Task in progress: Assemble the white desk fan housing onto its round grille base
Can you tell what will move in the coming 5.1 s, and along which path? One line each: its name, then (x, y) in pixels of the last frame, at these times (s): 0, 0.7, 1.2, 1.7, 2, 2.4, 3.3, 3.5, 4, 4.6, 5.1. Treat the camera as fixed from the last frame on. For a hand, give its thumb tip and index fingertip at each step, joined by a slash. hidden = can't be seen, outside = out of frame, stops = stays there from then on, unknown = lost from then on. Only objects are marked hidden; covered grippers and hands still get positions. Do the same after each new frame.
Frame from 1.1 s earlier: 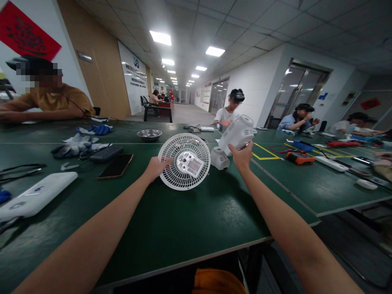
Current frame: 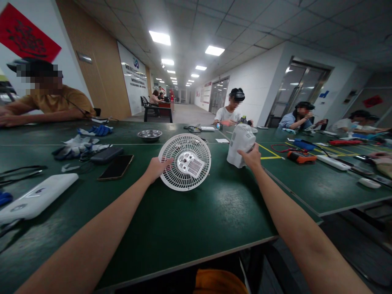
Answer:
round white fan grille with motor: (185, 163) (185, 163) (185, 162) (185, 162) (185, 162) (185, 162) (186, 156) (186, 163) (184, 174) stops
white plastic fan motor housing: (244, 136) (245, 134) (242, 130) (215, 154) stops
white plastic fan motor housing: (238, 148) (239, 147) (241, 145) (241, 145) (241, 145) (241, 145) (241, 145) (241, 145) (241, 145) (242, 143) (249, 143)
white plastic fan motor housing: (235, 158) (238, 159) (238, 159) (238, 159) (238, 159) (238, 159) (238, 159) (238, 159) (238, 159) (237, 157) (243, 157)
left hand: (173, 159)/(171, 160) (173, 159)/(172, 160) (174, 159)/(172, 160) (174, 159)/(172, 159) (174, 159)/(172, 160) (174, 159)/(172, 160) (162, 149)/(171, 162) (157, 149)/(169, 160) (172, 159)/(173, 164) stops
right hand: (239, 151)/(252, 143) (244, 144)/(255, 137) (240, 142)/(254, 133) (214, 160)/(222, 152) (213, 165)/(220, 152) (212, 153)/(212, 156) (204, 156)/(202, 155) (202, 163)/(205, 156) (204, 165)/(205, 154) (236, 158)/(249, 150) (241, 157)/(255, 151)

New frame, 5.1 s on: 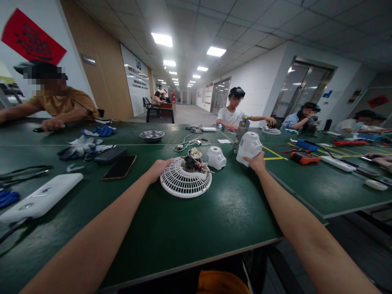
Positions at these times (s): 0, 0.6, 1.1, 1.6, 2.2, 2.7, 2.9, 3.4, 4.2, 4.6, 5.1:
white plastic fan motor housing: (216, 158) (216, 158) (214, 154) (194, 152) (190, 157) (191, 160) (190, 160) (191, 162) stops
left hand: (175, 160)/(174, 166) (175, 159)/(173, 166) (171, 152)/(173, 156) (179, 158)/(182, 159) (178, 162)/(183, 161) (182, 159)/(186, 157) (189, 167)/(189, 156) (191, 171)/(188, 160) (190, 173)/(188, 161) (187, 168)/(188, 152) (195, 177)/(190, 145)
right hand: (244, 158)/(258, 151) (217, 156)/(226, 144) (219, 155)/(225, 151) (204, 160)/(210, 145) (198, 169)/(202, 149) (200, 169)/(201, 150) (199, 170)/(201, 149) (200, 171)/(201, 150) (198, 173)/(201, 150) (200, 173)/(203, 148) (205, 177)/(200, 150)

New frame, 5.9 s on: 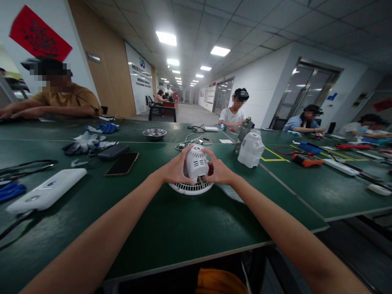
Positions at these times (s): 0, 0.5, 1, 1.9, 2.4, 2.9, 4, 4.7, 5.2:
round white fan grille with motor: (191, 180) (191, 180) (193, 179) (194, 175) (192, 174) (195, 157) (195, 161) (190, 161) (189, 160)
white plastic fan motor housing: (197, 162) (196, 162) (198, 162) (200, 158) (201, 156) hidden (220, 151) (231, 158) (231, 158)
left hand: (192, 182)/(192, 145) (194, 181)/(193, 149) (197, 180)/(194, 145) (188, 159)/(185, 144) (177, 155)/(176, 160) (176, 149)/(177, 150) (185, 158)/(182, 157) (180, 158)/(177, 158) (178, 160)/(176, 160)
right hand: (205, 178)/(202, 151) (206, 177)/(201, 151) (202, 166)/(200, 150) (204, 161)/(207, 145) (203, 171)/(208, 149) unknown

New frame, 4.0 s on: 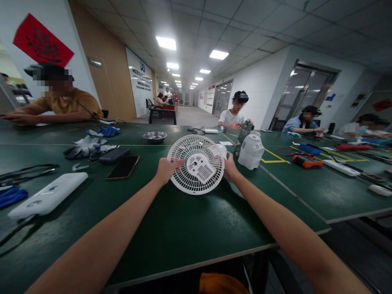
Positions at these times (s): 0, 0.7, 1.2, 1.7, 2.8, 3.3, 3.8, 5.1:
white plastic fan motor housing: (220, 154) (231, 160) (231, 160) (231, 160) (245, 161) (245, 160) (247, 161) (252, 164)
white plastic fan motor housing: (253, 147) (253, 145) (253, 146) (259, 131) (257, 139) (255, 139) (259, 140) hidden
white plastic fan motor housing: (249, 162) (247, 158) (248, 159) (246, 144) (250, 150) (249, 150) (252, 151) (255, 149)
right hand: (218, 156)/(225, 151) (243, 151)/(250, 143) (246, 162)/(258, 155) (243, 149)/(260, 146) (247, 156)/(261, 152) (247, 157)/(259, 152) (253, 150)/(268, 145) unknown

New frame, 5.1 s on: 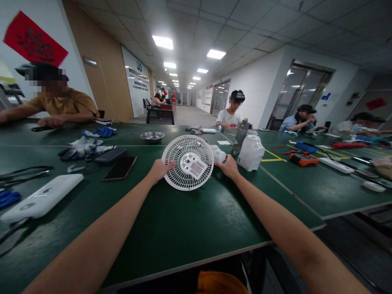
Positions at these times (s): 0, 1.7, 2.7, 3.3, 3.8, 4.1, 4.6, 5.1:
round white fan grille with motor: (188, 163) (188, 168) (188, 175) (188, 175) (187, 175) (187, 175) (187, 175) (187, 179)
white plastic fan motor housing: hidden (215, 154) (214, 157) (212, 156) (208, 152) (207, 151) (202, 149) (195, 159)
left hand: (177, 163)/(175, 162) (166, 152)/(174, 162) (178, 161)/(174, 166) stops

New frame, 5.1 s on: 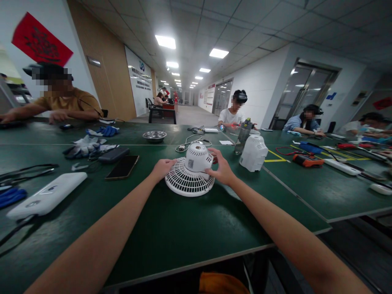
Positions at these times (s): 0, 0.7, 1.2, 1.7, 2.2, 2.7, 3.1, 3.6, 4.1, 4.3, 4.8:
round white fan grille with motor: (189, 179) (189, 185) (189, 185) (189, 184) (189, 185) (196, 182) (197, 182) (196, 181) (197, 177) (196, 174) (195, 175)
right hand: (206, 170)/(208, 150) (204, 172)/(204, 152) (203, 172)/(204, 153) (202, 174)/(203, 153) (202, 175)/(203, 155) (208, 175)/(204, 151) (208, 176)/(203, 152) (209, 177)/(202, 152) (212, 172)/(207, 149) (215, 169)/(209, 147) (202, 167)/(203, 149)

